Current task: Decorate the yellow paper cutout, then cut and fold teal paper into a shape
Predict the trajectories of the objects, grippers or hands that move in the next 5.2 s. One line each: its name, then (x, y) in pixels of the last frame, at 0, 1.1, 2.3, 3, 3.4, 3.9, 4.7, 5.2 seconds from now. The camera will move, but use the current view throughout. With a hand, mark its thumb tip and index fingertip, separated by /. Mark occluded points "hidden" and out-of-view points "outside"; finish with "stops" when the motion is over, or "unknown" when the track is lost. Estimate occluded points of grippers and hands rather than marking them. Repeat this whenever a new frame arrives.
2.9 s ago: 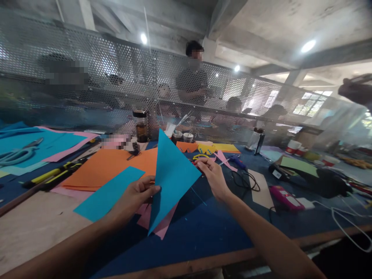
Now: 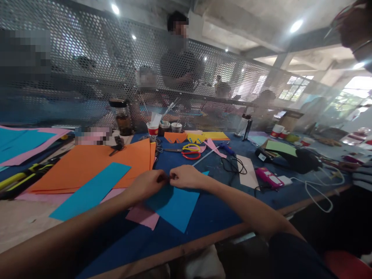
right hand: (171, 181)/(171, 181) (173, 180)/(172, 178) (202, 173)/(197, 171) (205, 167)/(200, 165) (195, 176)/(193, 176) stops

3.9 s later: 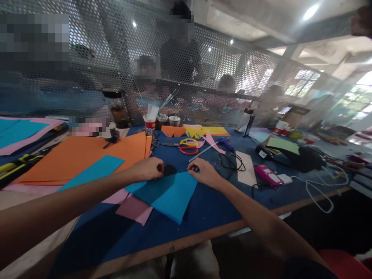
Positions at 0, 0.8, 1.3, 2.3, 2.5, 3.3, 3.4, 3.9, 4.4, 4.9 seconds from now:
left hand: (161, 176)/(161, 175) (152, 179)/(152, 177) (144, 181)/(147, 178) (131, 185)/(134, 182) (128, 186)/(132, 183) (122, 187)/(128, 184) (124, 186)/(129, 183) (142, 189)/(148, 190) stops
right hand: (191, 172)/(189, 171) (191, 172)/(189, 171) (191, 171)/(189, 171) (191, 171)/(189, 172) (191, 171)/(189, 171) (191, 171)/(189, 172) (191, 171)/(189, 172) (171, 174)/(171, 175) (151, 180)/(151, 178) (168, 176)/(164, 173)

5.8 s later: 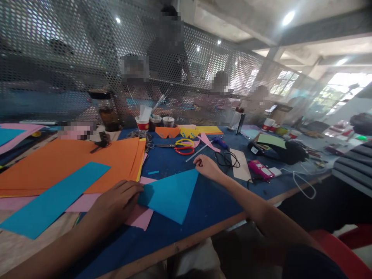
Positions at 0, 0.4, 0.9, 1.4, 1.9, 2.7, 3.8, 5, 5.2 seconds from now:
folded teal paper triangle: (173, 195) (172, 194) (168, 196) (168, 196) (169, 196) (171, 197) (170, 182) (167, 153) (163, 171)
left hand: (140, 193)/(143, 192) (140, 190)/(143, 188) (151, 180)/(146, 182) (140, 183)/(142, 181) (149, 180)/(141, 181) (146, 189)/(146, 184) (138, 206)/(150, 205) (156, 173)/(148, 175) (163, 178)/(152, 182)
right hand: (199, 167)/(195, 165) (202, 164)/(197, 162) (193, 174)/(188, 175) (194, 174)/(187, 175) (194, 174)/(188, 175) (187, 176)/(187, 173) (198, 188)/(196, 190) (178, 166)/(179, 166) (177, 168)/(183, 165)

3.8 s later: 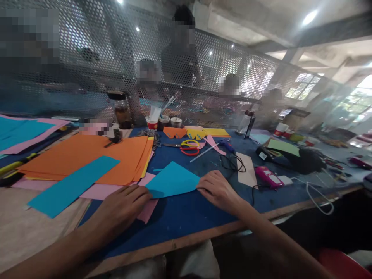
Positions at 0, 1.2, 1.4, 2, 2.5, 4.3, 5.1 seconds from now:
folded teal paper triangle: (173, 181) (171, 152) (166, 168) (183, 159) (187, 172) (171, 187) (167, 189)
left hand: (141, 200)/(153, 201) (160, 170)/(152, 171) (166, 175)/(156, 178) (155, 162)/(158, 157) (143, 192)/(150, 190) (136, 206)/(148, 202) (146, 209)/(148, 206)
right hand: (199, 188)/(197, 190) (181, 165)/(183, 165) (181, 167)/(186, 165) (194, 158)/(197, 149) (205, 172)/(201, 170) (197, 174)/(195, 174) (178, 207)/(179, 202)

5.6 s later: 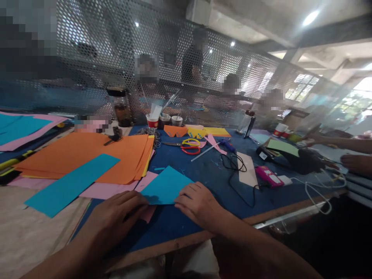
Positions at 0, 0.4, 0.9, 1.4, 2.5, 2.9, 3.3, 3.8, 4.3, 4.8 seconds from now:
left hand: (147, 207)/(148, 205) (146, 205)/(146, 205) (147, 204)/(147, 205) (145, 207)/(145, 204) (143, 207)/(140, 206) (141, 208)/(138, 206) (141, 207)/(139, 207) (139, 208)/(137, 207) (140, 207)/(137, 207) (137, 209)/(136, 210)
right hand: (175, 207)/(176, 203) (181, 204)/(182, 202) (193, 199)/(193, 200) (202, 196)/(200, 198) stops

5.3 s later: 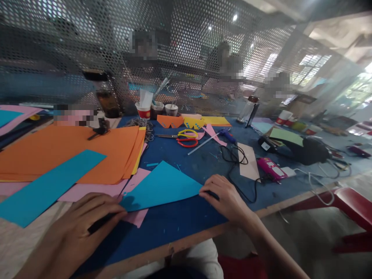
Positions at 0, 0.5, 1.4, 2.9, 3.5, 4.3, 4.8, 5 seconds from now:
left hand: (124, 216)/(125, 213) (122, 216)/(122, 212) (123, 212)/(123, 212) (147, 207)/(141, 216) (144, 207)/(136, 214) stops
right hand: (201, 193)/(200, 194) (200, 191)/(201, 194) (200, 191)/(202, 193) (178, 201)/(180, 201) (180, 198)/(186, 198) stops

